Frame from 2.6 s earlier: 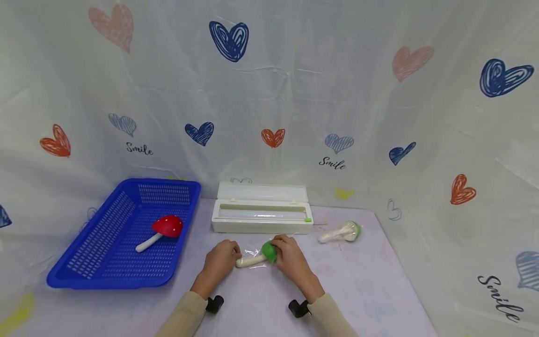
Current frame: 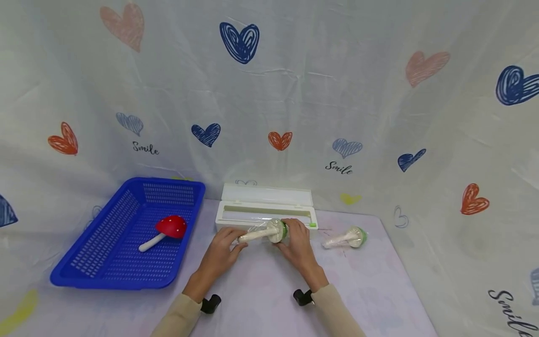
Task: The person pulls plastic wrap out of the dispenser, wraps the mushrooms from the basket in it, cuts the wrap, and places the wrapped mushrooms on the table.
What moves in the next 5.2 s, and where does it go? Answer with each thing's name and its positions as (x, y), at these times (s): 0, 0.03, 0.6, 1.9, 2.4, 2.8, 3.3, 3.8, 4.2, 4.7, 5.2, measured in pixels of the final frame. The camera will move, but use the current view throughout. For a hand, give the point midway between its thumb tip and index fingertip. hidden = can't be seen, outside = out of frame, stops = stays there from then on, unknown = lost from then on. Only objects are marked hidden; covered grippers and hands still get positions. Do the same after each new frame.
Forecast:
green-capped toy mushroom: (264, 232) (264, 232) (268, 232) (273, 233) (275, 235) (277, 232) (279, 230) (280, 239) (274, 260) (267, 261) (266, 254)
clear plastic wrap sheet: (261, 227) (261, 227) (265, 227) (271, 228) (275, 230) (277, 228) (283, 229) (288, 235) (278, 257) (267, 255) (266, 248)
left hand: (244, 241) (244, 241) (243, 244) (248, 244) (249, 245) (252, 242) (251, 240) (252, 249) (248, 269) (238, 270) (239, 255)
right hand: (276, 235) (276, 235) (278, 233) (285, 233) (286, 235) (290, 231) (293, 229) (292, 240) (288, 264) (277, 263) (276, 255)

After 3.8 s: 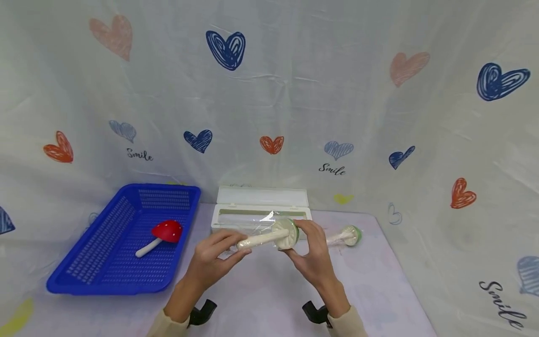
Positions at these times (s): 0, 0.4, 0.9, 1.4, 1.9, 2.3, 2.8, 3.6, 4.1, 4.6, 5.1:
green-capped toy mushroom: (270, 237) (267, 259) (261, 260) (261, 254) (258, 249) (260, 247) (261, 247) (267, 254) stops
clear plastic wrap sheet: (264, 227) (262, 250) (255, 250) (256, 244) (253, 244) (254, 243) (256, 243) (269, 242) stops
left hand: (245, 248) (242, 269) (234, 271) (235, 257) (236, 259) (237, 255) (238, 254) (282, 232) (303, 225) (306, 226) (300, 228)
right hand: (285, 239) (283, 263) (273, 263) (271, 256) (268, 246) (269, 244) (287, 231) (300, 225) stops

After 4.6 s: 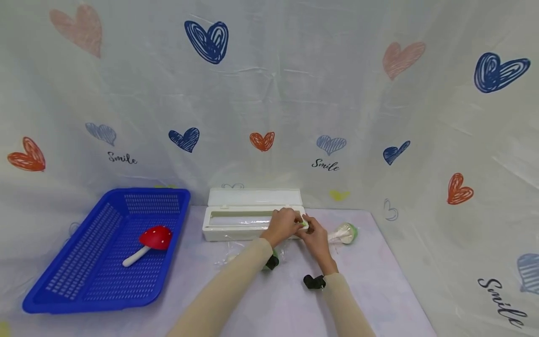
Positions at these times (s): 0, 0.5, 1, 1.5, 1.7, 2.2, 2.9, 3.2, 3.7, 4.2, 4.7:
green slide cutter: (302, 224) (297, 224) (288, 225) (285, 225) (282, 225) (276, 226) (261, 226) (261, 226) (259, 226) (247, 225) (237, 225)
left hand: (301, 226) (295, 228) (284, 228) (281, 229) (279, 229) (273, 228) (259, 229) (257, 229) (255, 229) (245, 228) (232, 229)

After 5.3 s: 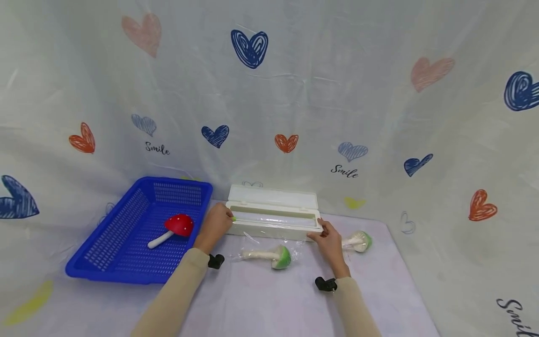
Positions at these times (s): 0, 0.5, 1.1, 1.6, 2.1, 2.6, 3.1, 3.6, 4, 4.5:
green-capped toy mushroom: (269, 256) (269, 256) (271, 256) (272, 258) (271, 276) (268, 278) (267, 275) (270, 280) (281, 271) (316, 266)
clear plastic wrap sheet: (268, 248) (268, 248) (275, 248) (272, 251) (273, 265) (266, 269) (269, 272) (271, 279) (282, 270) (316, 265)
left hand: (227, 221) (223, 216) (252, 261) (251, 266) (250, 288) (246, 286) (245, 280) (249, 286) (261, 280) (289, 274)
right hand: (311, 229) (313, 228) (297, 256) (283, 268) (281, 282) (280, 278) (281, 270) (289, 275) (299, 268) (335, 265)

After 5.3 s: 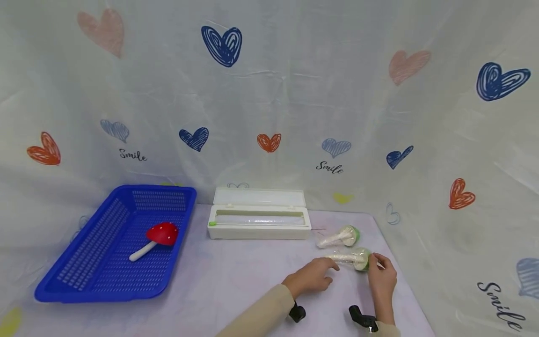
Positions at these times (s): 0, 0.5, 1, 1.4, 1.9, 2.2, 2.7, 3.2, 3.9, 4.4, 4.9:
left hand: (333, 278) (329, 274) (296, 252) (263, 231) (241, 222) (239, 224) (238, 222) (240, 225) stops
right hand: (375, 257) (378, 255) (369, 244) (342, 226) (293, 221) (281, 225) (280, 223) (279, 226) (282, 225) (283, 228) (286, 228)

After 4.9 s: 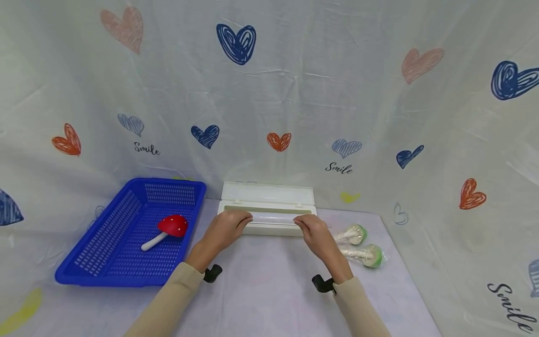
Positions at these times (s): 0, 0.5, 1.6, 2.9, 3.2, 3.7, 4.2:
clear plastic wrap sheet: (273, 220) (275, 218) (277, 226) (263, 252) stops
left hand: (248, 221) (249, 216) (250, 233) (234, 283) (231, 287) (219, 276) (214, 285)
right hand: (293, 224) (295, 220) (300, 234) (285, 290) stops

